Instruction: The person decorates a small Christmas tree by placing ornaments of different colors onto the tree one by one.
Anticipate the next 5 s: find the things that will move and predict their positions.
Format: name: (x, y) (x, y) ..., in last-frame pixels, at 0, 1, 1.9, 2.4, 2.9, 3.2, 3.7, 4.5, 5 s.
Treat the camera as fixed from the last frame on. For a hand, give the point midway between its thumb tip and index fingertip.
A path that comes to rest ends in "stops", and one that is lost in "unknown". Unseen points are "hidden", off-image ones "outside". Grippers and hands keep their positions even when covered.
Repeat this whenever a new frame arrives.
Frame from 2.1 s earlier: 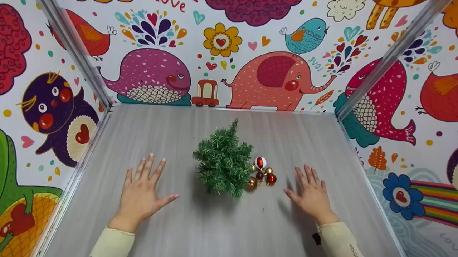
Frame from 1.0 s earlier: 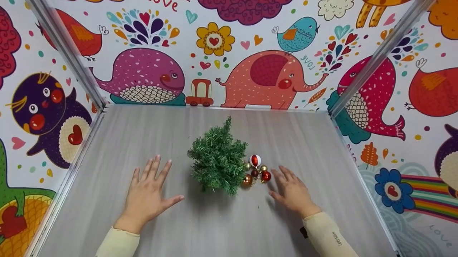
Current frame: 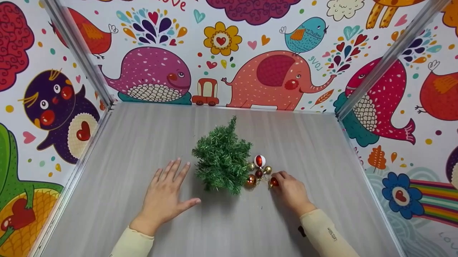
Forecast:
shiny red ball ornament: (275, 182) (258, 182) (230, 192) (228, 194) (225, 198) (225, 196) (227, 197) (224, 199) (220, 201)
left hand: (194, 185) (207, 189) (220, 198) (219, 200) (214, 196) (215, 196) (217, 195) (217, 198) (214, 200)
right hand: (273, 184) (255, 185) (229, 195) (227, 197) (225, 201) (225, 199) (221, 200) stops

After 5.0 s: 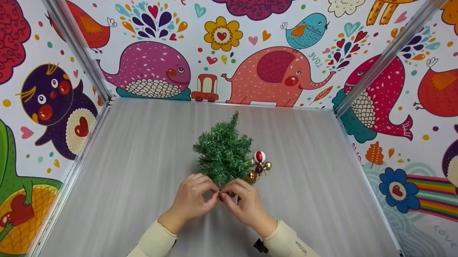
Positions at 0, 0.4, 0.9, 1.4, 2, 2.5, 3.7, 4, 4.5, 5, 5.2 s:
shiny red ball ornament: (222, 196) (217, 189) stops
left hand: (216, 195) (212, 187) (212, 181) (212, 178) (212, 178) (212, 178) (212, 183) (211, 180) (215, 176) stops
right hand: (222, 196) (221, 188) (223, 182) (225, 178) (226, 179) (226, 179) (228, 183) (244, 179) (269, 179) (275, 175) (272, 169)

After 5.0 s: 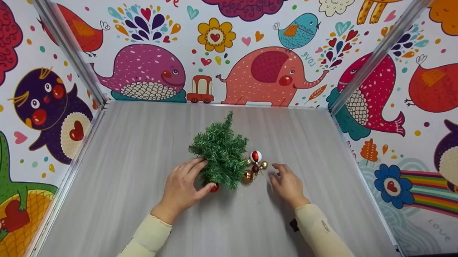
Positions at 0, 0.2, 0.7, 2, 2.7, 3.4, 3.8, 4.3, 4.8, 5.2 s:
small gold ball ornament: (263, 165) (263, 165) (263, 165) (268, 168) (268, 167) (257, 165) (250, 166) (234, 172) (223, 173) (222, 174)
right hand: (271, 174) (268, 168) (264, 167) (268, 170) (268, 170) (258, 169) (252, 169) (236, 174) (226, 176) (225, 177)

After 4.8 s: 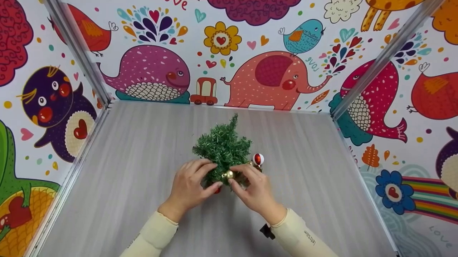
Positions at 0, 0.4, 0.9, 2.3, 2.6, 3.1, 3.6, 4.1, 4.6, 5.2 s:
small gold ball ornament: (230, 174) (228, 175) (229, 176) (224, 178) (222, 174) (221, 172) (221, 170) (221, 171) (221, 173) (224, 174)
left hand: (219, 178) (221, 180) (219, 178) (215, 176) (213, 168) (212, 163) stops
right hand: (230, 178) (229, 179) (230, 179) (226, 175) (225, 168) (225, 164) (224, 161) (225, 165) (225, 164) (249, 161)

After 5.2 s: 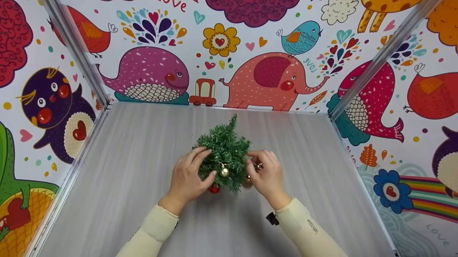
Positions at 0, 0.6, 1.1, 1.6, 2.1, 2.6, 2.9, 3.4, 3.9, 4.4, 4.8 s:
left hand: (213, 164) (213, 166) (214, 167) (214, 167) (215, 168) (214, 169) (213, 168) (209, 167) (206, 166) stops
right hand: (248, 161) (265, 169) (251, 179) (247, 181) stops

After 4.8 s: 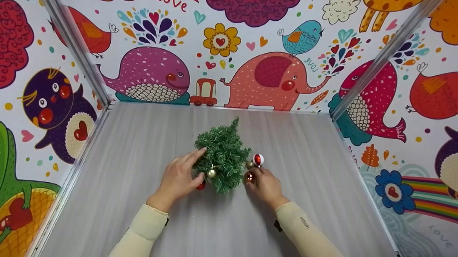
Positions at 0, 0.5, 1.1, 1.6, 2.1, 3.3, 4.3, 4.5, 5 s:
shiny copper ball ornament: (250, 177) (250, 177) (250, 175) (253, 172) (251, 170) (238, 168) (236, 169) (236, 170) (241, 181)
left hand: (204, 164) (203, 164) (203, 164) (204, 164) (204, 164) (210, 167) (220, 179) stops
right hand: (248, 180) (248, 180) (250, 178) (253, 174) (252, 173) (239, 173) (238, 172) (239, 172) (242, 184)

